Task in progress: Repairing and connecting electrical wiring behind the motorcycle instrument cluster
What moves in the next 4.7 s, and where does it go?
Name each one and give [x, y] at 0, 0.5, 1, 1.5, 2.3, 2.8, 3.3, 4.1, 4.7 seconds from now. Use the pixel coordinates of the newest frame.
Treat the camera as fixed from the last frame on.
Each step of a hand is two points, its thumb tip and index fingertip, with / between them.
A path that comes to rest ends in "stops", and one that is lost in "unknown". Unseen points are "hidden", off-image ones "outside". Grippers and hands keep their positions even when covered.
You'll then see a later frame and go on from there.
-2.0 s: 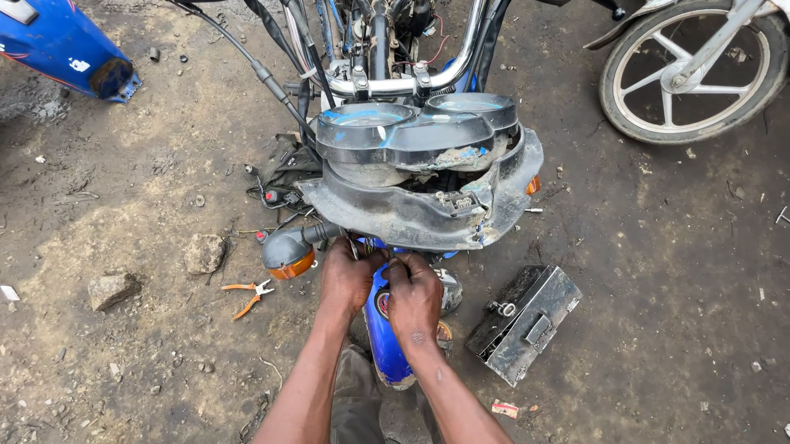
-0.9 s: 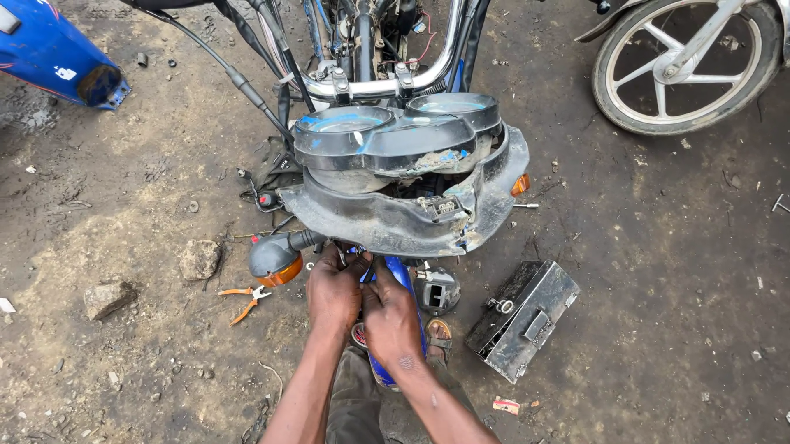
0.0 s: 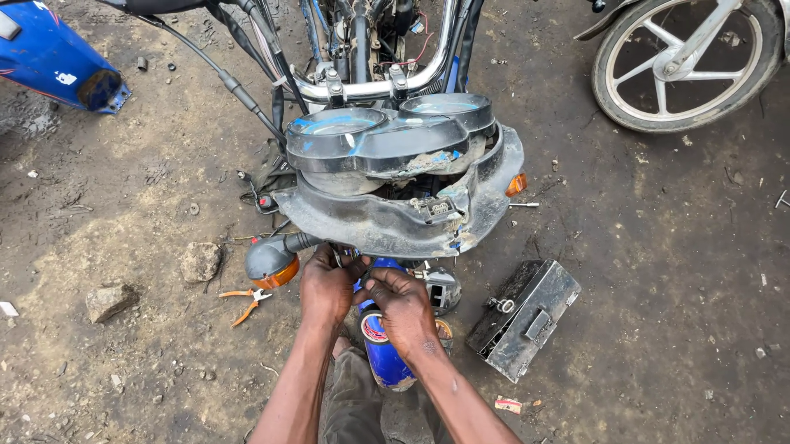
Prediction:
black electrical tape roll: [374, 327] [376, 321] [376, 313] [365, 309] hidden hidden hidden hidden hidden
right hand: [366, 281]/[358, 274] [373, 277]/[367, 274] [369, 270]/[368, 267] [368, 266]/[372, 272] [369, 257]/[368, 258] [359, 252]/[370, 265] [371, 258]/[368, 249] [370, 261]/[372, 250] [380, 263]/[371, 252]

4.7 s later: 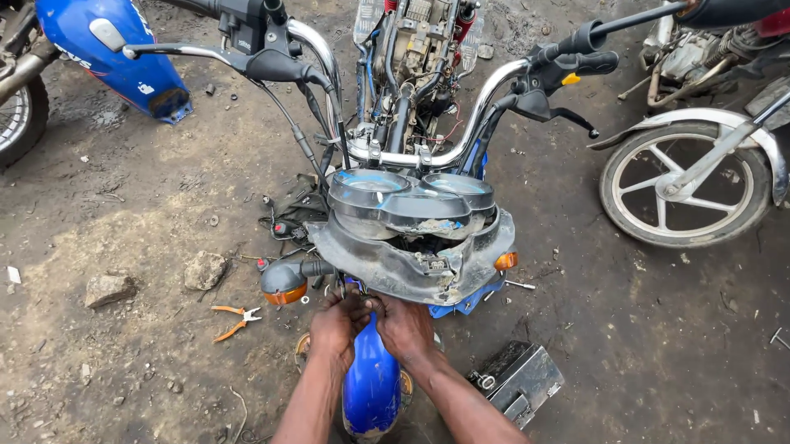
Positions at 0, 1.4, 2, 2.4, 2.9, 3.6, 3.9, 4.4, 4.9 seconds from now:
black electrical tape roll: hidden hidden hidden [374, 366] [378, 350] [380, 305] hidden hidden hidden
left hand: [358, 297]/[355, 290] [358, 306]/[361, 294] [377, 294]/[369, 280] [366, 290]/[363, 280] [372, 287]/[357, 270] [369, 293]/[359, 280] [356, 296]/[356, 278] [382, 309]/[372, 288] [370, 303]/[367, 287]
right hand: [374, 302]/[369, 290] [375, 306]/[380, 312] [372, 310]/[371, 303] [387, 330]/[389, 329] [378, 363]/[387, 336] [383, 299]/[397, 290] [377, 310]/[383, 301] [379, 317]/[377, 309] [383, 325]/[378, 323]

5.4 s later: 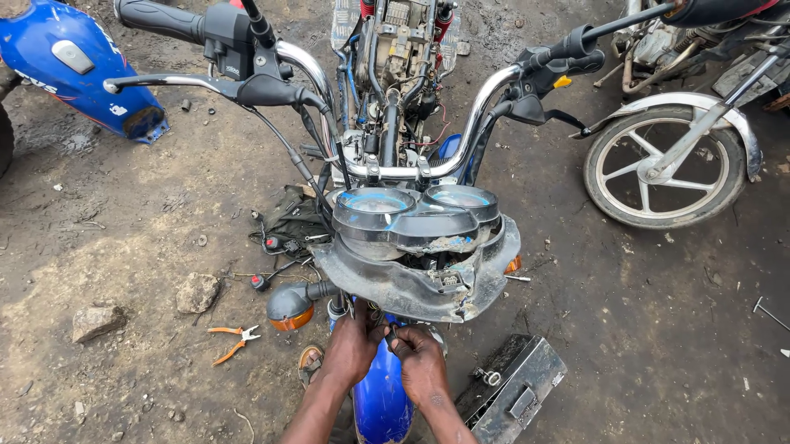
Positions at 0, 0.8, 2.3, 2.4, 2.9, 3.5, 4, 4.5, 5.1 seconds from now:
black electrical tape roll: [395, 342] [391, 348] [392, 349] [389, 349] [393, 360] [374, 329] [386, 334] [391, 322] hidden
left hand: [385, 327]/[374, 304] [388, 338]/[375, 311] [383, 333]/[378, 318] [380, 334]/[373, 315] [378, 336]/[378, 317] [361, 308]/[357, 304] [383, 314]/[374, 312] [377, 299]/[374, 303] [380, 291]/[352, 290]
right hand: [392, 342]/[388, 339] [390, 350]/[388, 355] [393, 351]/[390, 357] [390, 351]/[389, 359] [404, 354]/[404, 359] [386, 322]/[382, 322] [406, 306]/[401, 297] [403, 309]/[403, 305] [409, 312]/[406, 305]

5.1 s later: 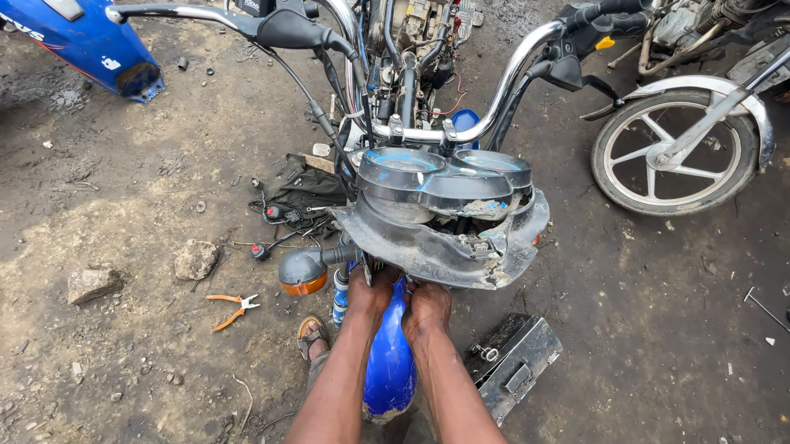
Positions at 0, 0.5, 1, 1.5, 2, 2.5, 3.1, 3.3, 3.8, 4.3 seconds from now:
left hand: [394, 259]/[364, 258] [394, 271]/[394, 272] [410, 267]/[403, 267] [399, 265]/[395, 263] [388, 271]/[389, 267] [402, 275]/[399, 277] [400, 279]/[404, 286] [411, 278]/[409, 278] [408, 279]/[403, 275] [391, 275]/[390, 281]
right hand: [421, 283]/[418, 276] [419, 277]/[417, 275] [418, 274]/[418, 272] [428, 269]/[417, 266] [427, 276]/[428, 276] [410, 267]/[410, 264] [399, 259]/[394, 261] [410, 275]/[404, 278] [410, 277]/[412, 275] [418, 279]/[424, 274]

